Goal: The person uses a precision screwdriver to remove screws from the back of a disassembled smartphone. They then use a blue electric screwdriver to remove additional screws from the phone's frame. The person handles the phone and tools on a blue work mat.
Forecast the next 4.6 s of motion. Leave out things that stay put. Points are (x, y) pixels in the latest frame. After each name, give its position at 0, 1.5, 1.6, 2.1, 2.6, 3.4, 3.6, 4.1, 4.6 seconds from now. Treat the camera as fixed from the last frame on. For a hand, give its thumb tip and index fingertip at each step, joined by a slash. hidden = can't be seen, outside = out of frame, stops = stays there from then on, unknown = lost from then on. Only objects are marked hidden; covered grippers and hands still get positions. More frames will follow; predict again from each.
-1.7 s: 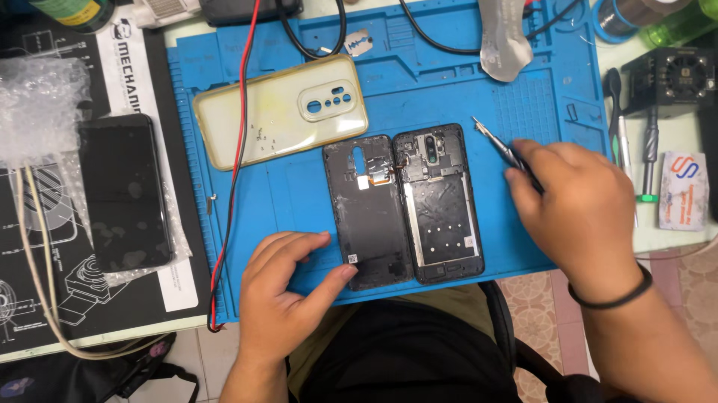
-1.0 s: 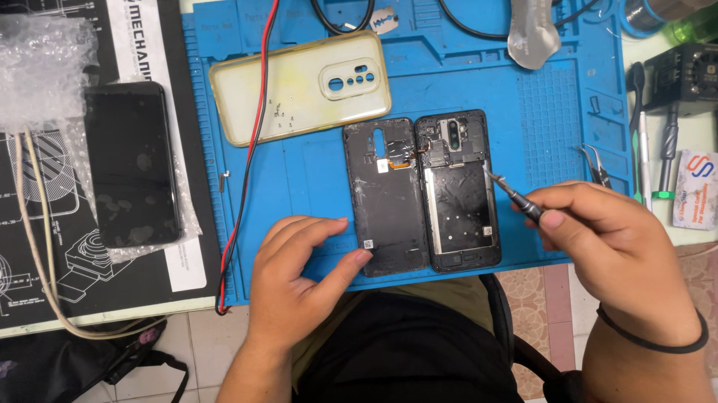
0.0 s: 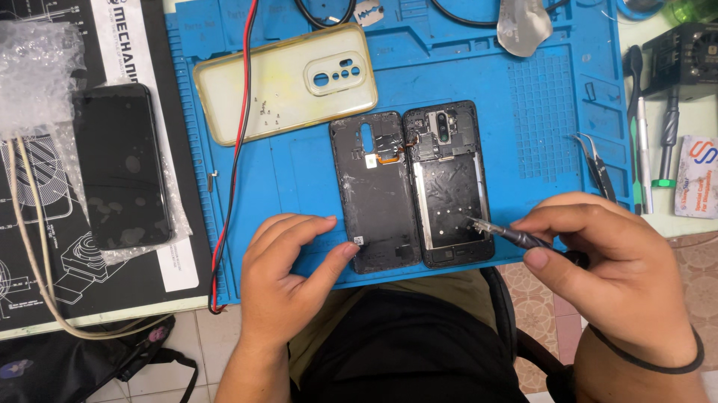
silver precision screwdriver: (525, 240) (481, 309) (491, 298) (627, 154) (614, 273) (548, 146) (533, 170) stops
curved tweezers: (598, 174) (598, 174) (598, 174) (598, 174) (598, 174) (598, 174) (598, 174) (598, 174) (620, 148)
left hand: (352, 248)/(331, 224) (426, 315)/(427, 296) (420, 312)/(411, 260) (395, 275)/(355, 200) (397, 278)/(369, 212) (403, 272)/(377, 215) (406, 272)/(380, 214) (388, 278)/(362, 227) (384, 263)/(356, 219)
right hand: (531, 258)/(527, 227) (492, 330)/(465, 295) (513, 321)/(485, 282) (633, 179)/(637, 158) (649, 291)/(642, 274) (567, 170)/(570, 156) (518, 155)/(518, 134) (555, 182)/(555, 169) (582, 155)/(596, 132)

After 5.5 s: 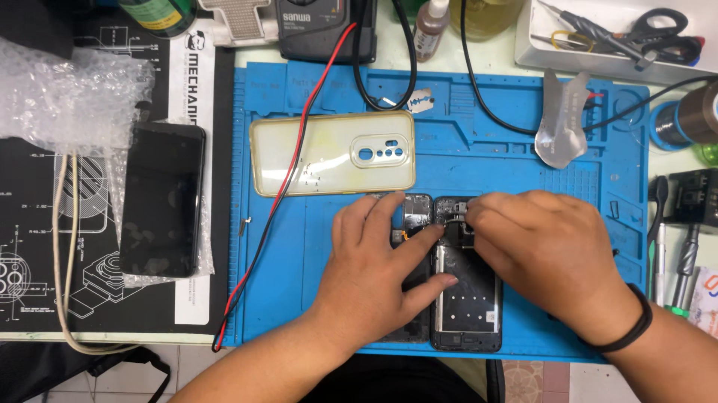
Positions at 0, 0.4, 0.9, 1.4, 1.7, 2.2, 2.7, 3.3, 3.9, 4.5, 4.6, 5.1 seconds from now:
curved tweezers: (460, 221) (460, 221) (456, 207) (482, 192) (460, 208) (462, 214) (452, 222) (340, 145) (563, 241) (589, 265) stops
dark phone back cover: (411, 269) (411, 269) (411, 269) (411, 269) (411, 269) (411, 269) (411, 269) (411, 269) (411, 269) (411, 269) (395, 270) (368, 260)
small dark metal bracket: hidden hidden hidden hidden hidden hidden hidden (330, 159) (313, 156) stops
left hand: (450, 283)/(436, 229) (453, 283)/(439, 230) (454, 283)/(443, 228) (449, 274)/(435, 230) (435, 283)/(416, 251) (390, 301)/(365, 278) (391, 298)/(366, 276) (386, 297)/(361, 276) (387, 299)/(369, 277) (354, 275)/(316, 239) (357, 268)/(317, 232) (323, 254)/(316, 240)
right hand: (483, 233)/(478, 221) (481, 237)/(477, 227) (478, 212)/(472, 199) (455, 206)/(479, 188) (464, 223)/(444, 207) (464, 229)/(453, 209) (464, 234)/(456, 214) (348, 151)/(340, 143) (553, 258)/(555, 213) (427, 302)/(399, 283) (397, 274)/(368, 264) (370, 252)/(361, 243)

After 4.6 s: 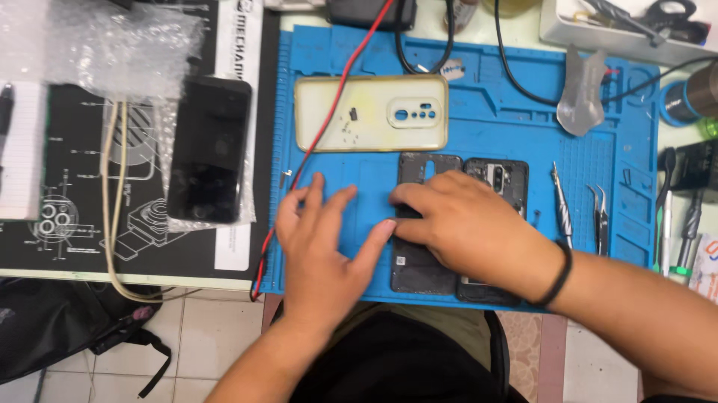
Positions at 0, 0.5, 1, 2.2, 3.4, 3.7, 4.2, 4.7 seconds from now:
dark phone back cover: (426, 224) (407, 213) (441, 122) (357, 108) (346, 114) stops
opened smartphone body: (494, 224) (494, 224) (494, 224) (494, 224) (492, 212) (487, 274) (468, 256) (436, 237)
yellowed clear phone case: (371, 113) (371, 113) (371, 113) (356, 144) (346, 146) stops
left hand: (386, 226)/(350, 190) (358, 208)/(351, 195) (301, 171)/(290, 137) (316, 135)/(245, 93) (386, 243)/(391, 222) (391, 198)/(428, 220) (374, 266)/(374, 205) (395, 254)/(380, 221)
right hand: (421, 235)/(395, 224) (399, 210)/(391, 203) (439, 87)/(443, 76) (412, 150)/(438, 68) (489, 229)/(493, 200) (496, 295)/(487, 281) (452, 254)/(437, 229) (422, 220)/(420, 199)

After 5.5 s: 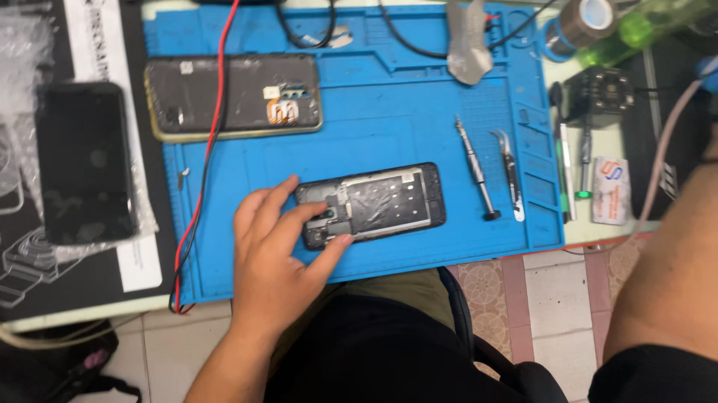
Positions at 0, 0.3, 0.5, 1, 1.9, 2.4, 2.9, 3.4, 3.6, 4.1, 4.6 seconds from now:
opened smartphone body: (371, 205) (367, 201) (367, 201) (367, 201) (370, 215) (375, 221) (378, 222) (378, 220) (377, 212) stops
blue electric screwdriver: (708, 73) (645, 193) (600, 279) (479, 285) (451, 323) (448, 318) (451, 313) (455, 305) (455, 299) stops
left hand: (344, 238)/(319, 206) (348, 246)/(326, 209) (345, 237)/(325, 206) (367, 252)/(347, 202) (346, 266)/(348, 203) (356, 269)/(363, 233) (364, 275)/(361, 236) (368, 266)/(366, 230) (368, 257)/(365, 223) stops

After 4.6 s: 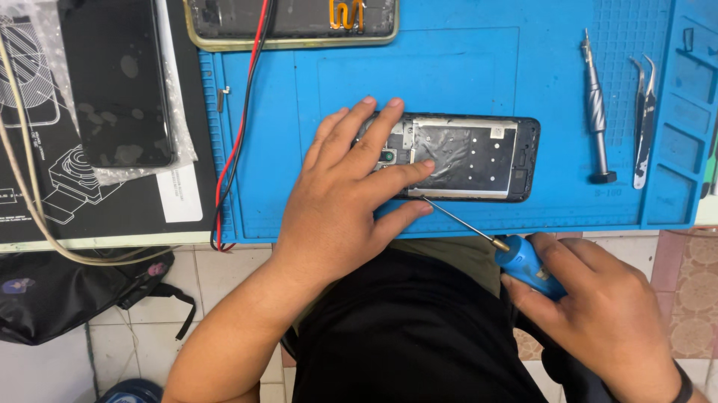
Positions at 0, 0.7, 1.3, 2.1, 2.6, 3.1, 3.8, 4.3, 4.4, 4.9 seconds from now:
opened smartphone body: (445, 156) (445, 156) (445, 156) (442, 155) (443, 155) (443, 155) (440, 152) (433, 159) (435, 159) (430, 164)
blue electric screwdriver: (528, 266) (515, 270) (528, 273) (545, 233) (537, 230) (535, 230) (542, 228) (617, 198) (621, 206) (605, 273)
left hand: (429, 210)/(426, 168) (427, 215)/(426, 170) (425, 221)/(428, 160) (427, 209)/(392, 102) (429, 210)/(398, 104) (430, 210)/(400, 104) (424, 214)/(388, 98) (414, 211)/(372, 101) (414, 209)/(371, 101) (483, 267)/(496, 183)
right hand: (514, 283)/(535, 241) (498, 286)/(521, 245) (510, 288)/(533, 246) (532, 251)/(551, 203) (526, 248)/(543, 201) (520, 249)/(542, 206) (529, 248)/(544, 202) (648, 181)/(594, 161) (640, 196)/(595, 173) (577, 249)/(585, 244)

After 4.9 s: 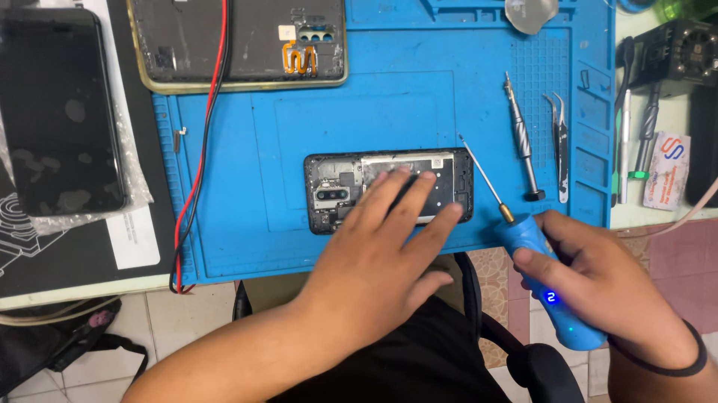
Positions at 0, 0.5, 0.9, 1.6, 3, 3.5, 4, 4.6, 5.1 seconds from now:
opened smartphone body: (388, 191) (392, 191) (390, 191) (375, 178) stops
blue electric screwdriver: (547, 278) (551, 208) (479, 197) (506, 230) (500, 215) (488, 224) (490, 217) (488, 216) (478, 210)
left hand: (443, 284)/(447, 207) (436, 266)/(426, 221) (357, 240)/(328, 159) (444, 265)/(424, 196) (463, 256)/(437, 179) (462, 254)/(437, 175) (463, 255)/(436, 175) (462, 250)/(439, 175) (394, 231)/(332, 111)
right hand: (523, 258)/(529, 253) (530, 237)/(538, 184) (460, 224)/(474, 147) (493, 250)/(506, 200) (486, 236)/(497, 188) (472, 248)/(483, 197) (471, 240)/(487, 190) (470, 240)/(485, 189) (463, 233)/(475, 181)

